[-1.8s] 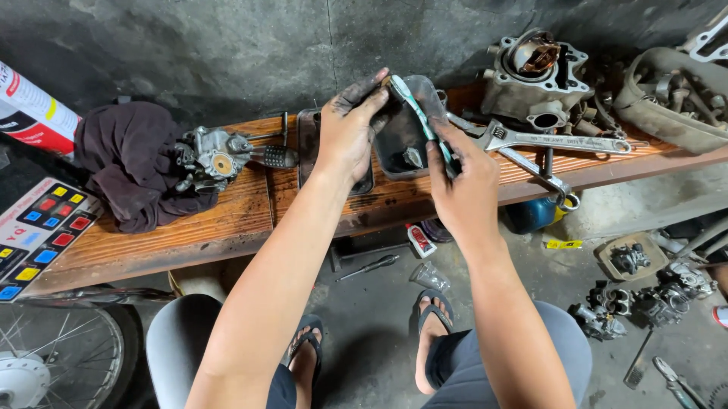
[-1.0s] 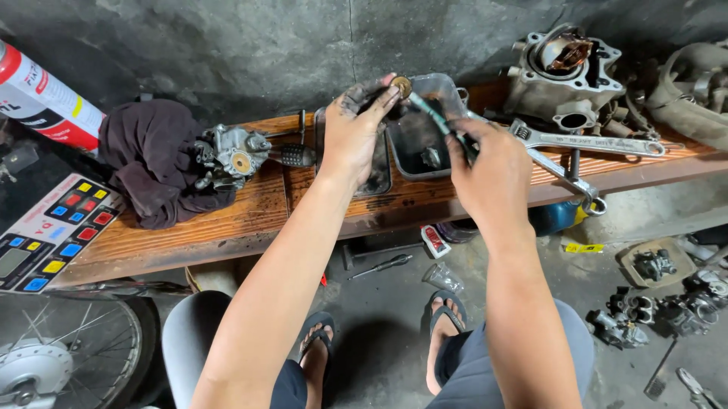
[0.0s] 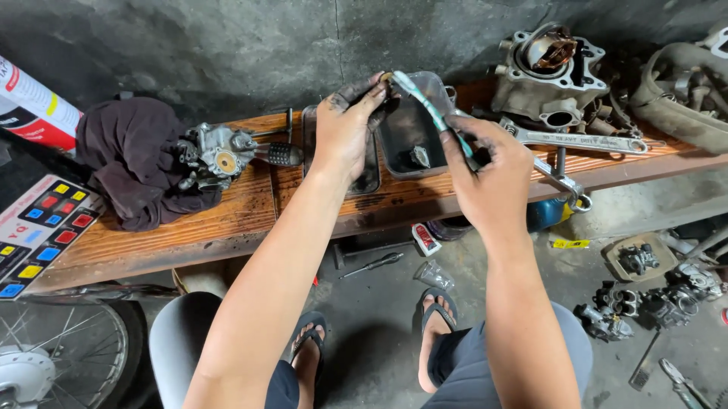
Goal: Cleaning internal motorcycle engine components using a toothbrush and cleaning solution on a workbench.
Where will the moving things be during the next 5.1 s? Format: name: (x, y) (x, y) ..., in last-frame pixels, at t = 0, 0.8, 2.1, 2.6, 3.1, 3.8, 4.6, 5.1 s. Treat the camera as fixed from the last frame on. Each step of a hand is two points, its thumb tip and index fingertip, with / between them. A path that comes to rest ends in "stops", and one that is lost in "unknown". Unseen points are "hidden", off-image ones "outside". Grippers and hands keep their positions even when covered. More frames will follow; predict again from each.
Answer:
green and white toothbrush: (439, 119) (438, 123) (443, 117) (445, 113) (446, 112) (459, 107) (454, 108) (460, 108)
dark carburetor slide with needle: (374, 89) (381, 91) (379, 88) (390, 85) (392, 90) (394, 92) (381, 87) (379, 87)
right hand: (446, 133)/(446, 126) (447, 136)/(442, 129) (452, 128)/(450, 119) (451, 128)/(451, 116) (450, 130)/(453, 117) (471, 125)/(471, 110) (463, 126)/(466, 114) (467, 124)/(473, 109)

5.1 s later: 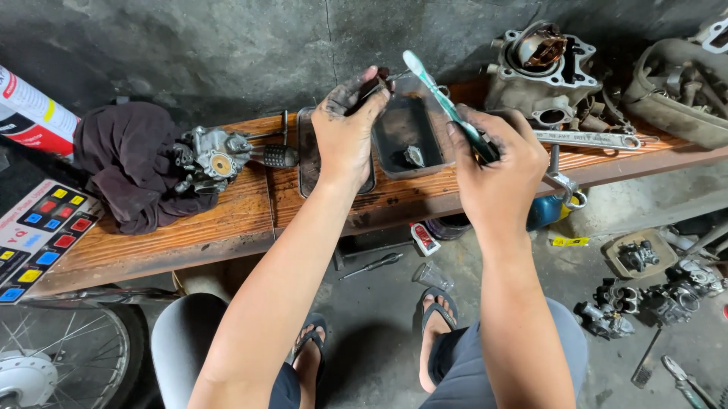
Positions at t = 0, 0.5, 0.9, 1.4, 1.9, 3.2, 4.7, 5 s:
green and white toothbrush: (449, 108) (449, 109) (433, 112) (443, 109) (446, 109) (442, 114) (448, 114) (424, 115)
dark carburetor slide with needle: (371, 89) (369, 93) (369, 86) (380, 91) (382, 94) (380, 98) (344, 88) (315, 118)
left hand: (387, 90)/(375, 71) (387, 94)/(378, 78) (378, 81)/(378, 75) (389, 81)/(386, 86) (391, 84)/(392, 87) (381, 84)/(399, 91) (369, 100)/(363, 73) (309, 105)/(318, 97)
right hand: (456, 124)/(462, 108) (459, 126)/(463, 109) (440, 128)/(448, 119) (452, 119)/(457, 114) (458, 121)/(463, 114) (449, 128)/(454, 120) (458, 130)/(462, 120) (432, 129)/(437, 120)

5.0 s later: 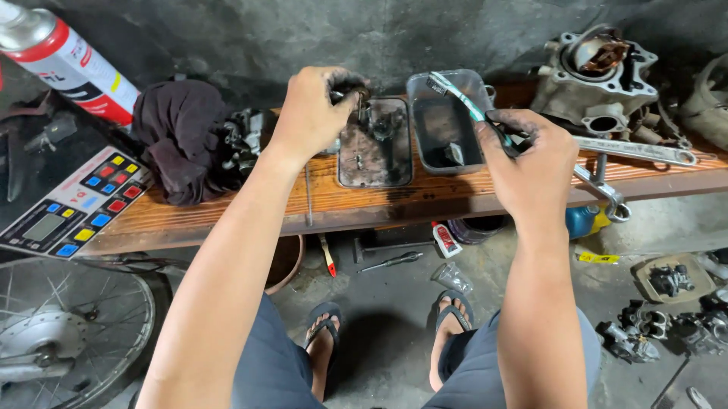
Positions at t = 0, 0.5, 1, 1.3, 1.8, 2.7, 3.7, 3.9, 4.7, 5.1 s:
green and white toothbrush: (475, 111) (478, 112) (468, 134) (478, 126) (471, 128) (486, 136) (477, 134) (487, 125) (461, 134) (485, 133)
small silver carburetor cover: (453, 153) (453, 153) (453, 153) (450, 143) (444, 125) (437, 114) (431, 110) stops
left hand: (359, 93)/(369, 86) (342, 127)/(346, 133) (415, 111)/(415, 100) (443, 156)/(442, 147) (446, 142)/(448, 118) (444, 130)/(429, 106) (440, 118)/(433, 98) (438, 118)/(433, 103) (432, 122)/(423, 95) (428, 117)/(428, 101)
right hand: (482, 126)/(488, 118) (486, 128)/(493, 122) (483, 149)/(484, 140) (492, 146)/(493, 135) (481, 144)/(480, 138) (495, 149)/(491, 135) (481, 146)/(480, 137) (494, 141)/(492, 131) (461, 147)/(462, 136) (495, 149)/(493, 131)

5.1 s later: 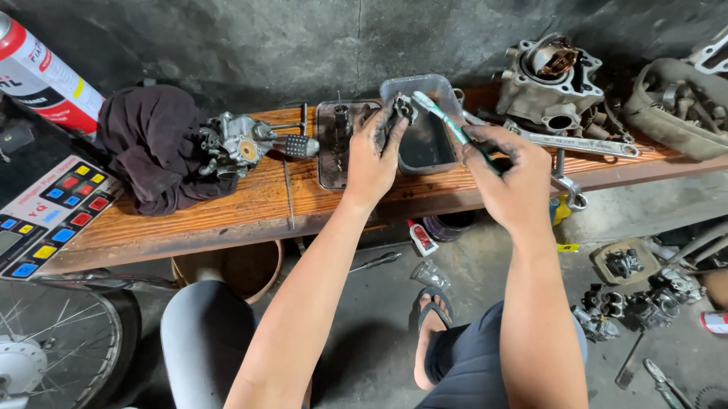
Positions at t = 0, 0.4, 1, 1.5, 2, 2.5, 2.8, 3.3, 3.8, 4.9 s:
green and white toothbrush: (458, 132) (448, 137) (448, 137) (432, 140) (448, 136) (448, 127) stops
left hand: (404, 118)/(403, 103) (405, 118)/(395, 100) (407, 119)/(397, 100) (406, 119)/(399, 97) (408, 120)/(402, 107) (407, 118)/(404, 106) (406, 116)/(400, 102) (405, 116)/(400, 102) (404, 118)/(393, 92) (413, 122)/(389, 114)
right hand: (468, 147)/(465, 130) (460, 152)/(457, 141) (458, 151)/(456, 140) (443, 155)/(440, 146) (459, 150)/(452, 135) (455, 140)/(452, 128) (460, 136)/(456, 122) (461, 138)/(457, 128) (463, 134)/(464, 127) (458, 138)/(453, 124)

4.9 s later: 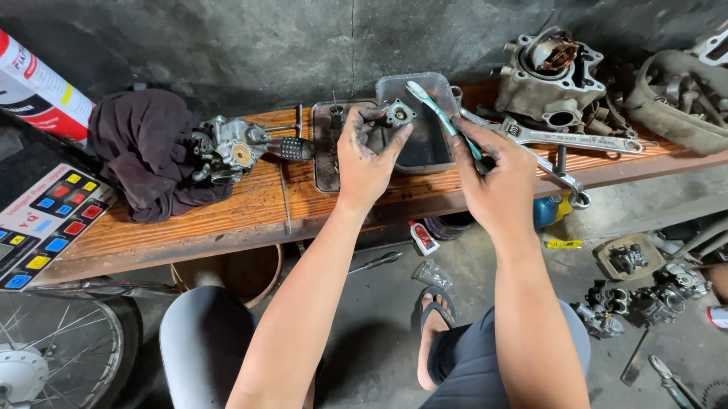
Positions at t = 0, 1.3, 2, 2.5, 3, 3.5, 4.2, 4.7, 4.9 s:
green and white toothbrush: (449, 126) (429, 142) (447, 143) (446, 141) (434, 133) (450, 141) (435, 144) (448, 138) (454, 129)
left hand: (409, 123)/(384, 115) (413, 128)/(391, 101) (414, 132)/(382, 115) (412, 130)/(380, 115) (420, 136)/(384, 116) (413, 130)/(378, 114) (422, 135)/(399, 103) (414, 127)/(398, 91) (409, 127)/(394, 94)
right hand: (455, 139)/(450, 125) (437, 154)/(439, 145) (458, 158)/(449, 145) (458, 157)/(451, 143) (440, 144)/(435, 129) (460, 157)/(453, 145) (428, 155)/(431, 143) (462, 152)/(456, 142) (470, 140)/(465, 133)

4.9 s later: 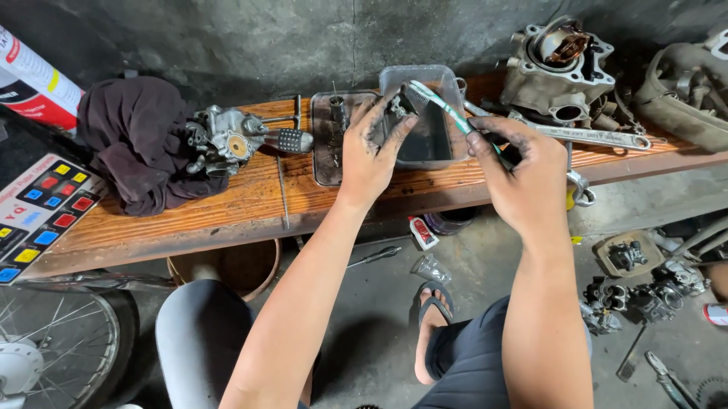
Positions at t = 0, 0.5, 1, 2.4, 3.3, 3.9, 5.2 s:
green and white toothbrush: (461, 123) (454, 125) (431, 144) (466, 126) (461, 112) (470, 104) (461, 103)
left hand: (413, 120)/(398, 85) (401, 112)/(389, 77) (415, 121)/(395, 86) (411, 117)/(402, 89) stops
right hand: (477, 134)/(472, 126) (464, 138)/(464, 130) (440, 155)/(440, 144) (473, 139)/(470, 131) (468, 124)/(467, 117) (483, 120)/(476, 108) (472, 121)/(468, 103)

